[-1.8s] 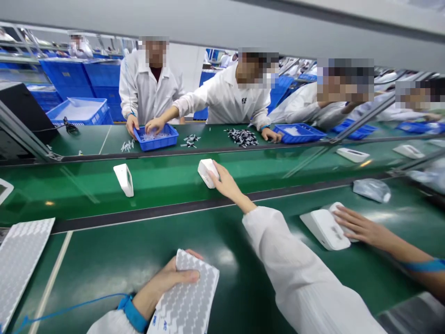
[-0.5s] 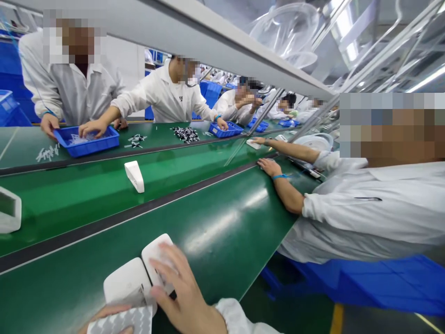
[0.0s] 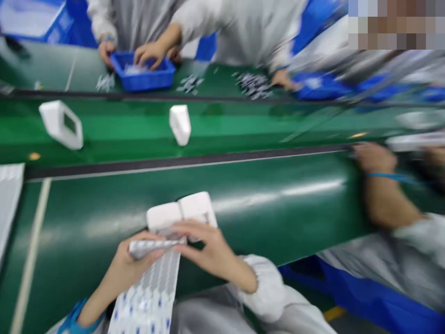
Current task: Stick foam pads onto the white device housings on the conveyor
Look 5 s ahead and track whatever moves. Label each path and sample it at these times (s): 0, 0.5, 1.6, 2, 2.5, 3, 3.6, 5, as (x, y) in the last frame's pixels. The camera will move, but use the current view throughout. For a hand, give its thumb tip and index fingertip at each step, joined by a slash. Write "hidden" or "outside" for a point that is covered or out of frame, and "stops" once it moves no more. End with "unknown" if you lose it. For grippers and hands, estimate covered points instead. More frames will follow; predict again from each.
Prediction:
sheet of foam pads: (147, 286) (138, 271) (139, 267) (156, 264) (164, 262) (165, 262) (173, 259) (178, 274)
left hand: (164, 251)/(162, 246) (154, 251)/(155, 244) (151, 242)/(153, 235) (167, 238)/(169, 234) (170, 236)/(171, 229) (172, 234)/(174, 231) (177, 234)/(179, 229) (182, 251)/(183, 255)
right hand: (172, 253)/(169, 236) (167, 243)/(164, 244) (158, 232)/(155, 231) (176, 232)/(173, 233) (182, 209)/(181, 212) (180, 220)/(181, 218) (188, 205)/(187, 207) (190, 248)/(186, 245)

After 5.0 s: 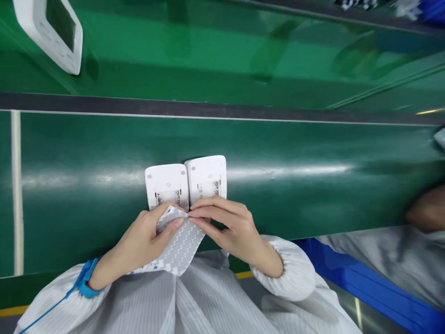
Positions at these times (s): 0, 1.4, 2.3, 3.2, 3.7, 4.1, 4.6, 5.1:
sheet of foam pads: (175, 243) (165, 250) (160, 255) (162, 252) (149, 242) (150, 236) (168, 231) (179, 253)
white device housing: (168, 186) (168, 186) (168, 186) (168, 186) (159, 181) (134, 99) (169, 25) (169, 25)
left hand: (183, 219)/(184, 222) (164, 228)/(172, 222) (157, 230)/(162, 230) (159, 227)/(165, 213) (141, 212)/(138, 183) (146, 208)/(148, 175) (170, 204)/(174, 201) (188, 222)/(188, 220)
right hand: (193, 219)/(189, 216) (182, 218)/(177, 217) (162, 208)/(158, 210) (186, 204)/(181, 205) (168, 185)/(174, 163) (157, 104)/(142, 74) (167, 149)/(165, 147) (193, 216)/(190, 217)

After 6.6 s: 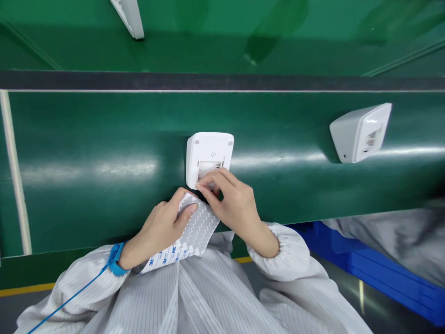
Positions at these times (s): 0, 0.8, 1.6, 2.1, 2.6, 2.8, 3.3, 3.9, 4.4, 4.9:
sheet of foam pads: (188, 232) (189, 229) (185, 218) (174, 207) (172, 215) (175, 224) (166, 226) (162, 210) (160, 208) (160, 218)
white device housing: (209, 159) (209, 159) (209, 159) outside outside stops
white device housing: (360, 134) (360, 134) (360, 134) (360, 134) (360, 134) (336, 138) (197, 168) (194, 168) stops
left hand: (193, 205)/(191, 204) (195, 203)/(199, 191) (187, 185)/(185, 161) (195, 192)/(196, 167) (193, 196)/(189, 184) (200, 205)/(200, 183) (185, 201)/(185, 191) (175, 185)/(177, 175) (176, 184)/(181, 173) (181, 190)/(183, 184)
right hand: (200, 183)/(201, 187) (226, 186)/(223, 187) (233, 161)/(244, 144) outside outside/(420, 33) (354, 119)/(356, 106) (196, 167)/(196, 165) (186, 156)/(185, 158) (185, 152)/(181, 157) (189, 183)/(187, 185)

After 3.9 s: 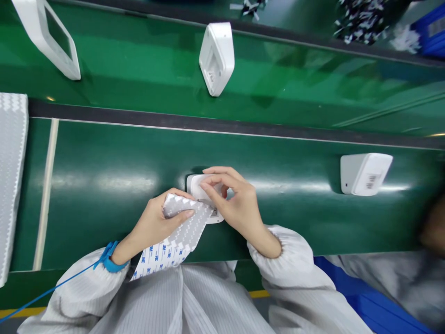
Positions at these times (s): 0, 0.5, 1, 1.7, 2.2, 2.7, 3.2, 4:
sheet of foam pads: (177, 234) (175, 231) (176, 241) (184, 241) (181, 241) (176, 256) (171, 263) (172, 261)
left hand: (191, 210)/(193, 201) (192, 209)/(196, 198) (196, 216)/(198, 209) (200, 218)/(200, 212) (199, 217)/(200, 211) (190, 231)/(192, 227) (183, 238)/(183, 232) (183, 236)/(184, 230)
right hand: (204, 185)/(203, 188) (203, 182)/(200, 186) (205, 210)/(204, 212) (232, 182)/(228, 185) (232, 182)/(226, 186) (205, 232)/(205, 232) (205, 224)/(202, 223) (203, 222)/(206, 225)

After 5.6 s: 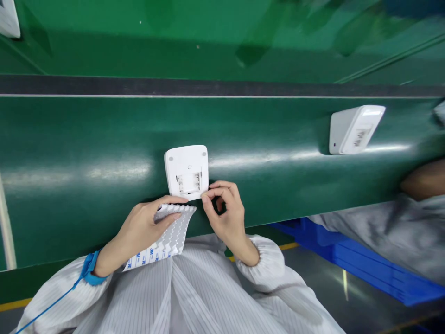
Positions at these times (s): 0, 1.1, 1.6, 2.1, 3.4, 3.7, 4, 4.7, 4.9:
sheet of foam pads: (164, 237) (173, 216) (162, 221) (150, 225) (142, 211) (138, 212) (150, 220) (155, 221) (155, 219)
white device housing: (186, 172) outside outside outside stops
white device housing: (355, 129) hidden hidden hidden (180, 166) stops
left hand: (177, 213)/(185, 201) (189, 231)/(185, 159) unknown
right hand: (206, 196)/(205, 198) (240, 8)/outside unknown

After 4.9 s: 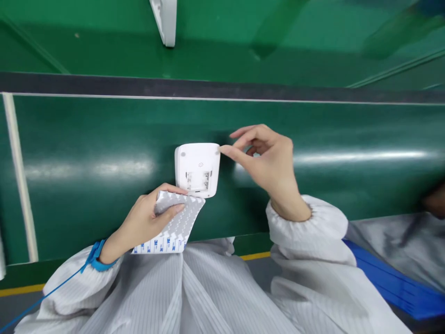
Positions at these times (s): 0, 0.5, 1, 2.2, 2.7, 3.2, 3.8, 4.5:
sheet of foam pads: (170, 223) (169, 236) (172, 234) (179, 232) (181, 233) (182, 233) (182, 232) (189, 234)
white device housing: (197, 170) (197, 170) (197, 170) (197, 170) (197, 170) outside outside outside
white device housing: hidden hidden (383, 142) (383, 142) (383, 142) (383, 142) (383, 142) (203, 187)
left hand: (180, 206)/(182, 197) (179, 214)/(181, 209) (181, 217)/(181, 207) (186, 215)/(189, 202) (184, 209)/(170, 165) unknown
right hand: (219, 154)/(231, 159) (189, 210)/(186, 212) (192, 199)/(186, 201) (214, 199)/(208, 198) (222, 169)/(226, 148) outside (401, 96)/(399, 86) (198, 166)/(193, 159)

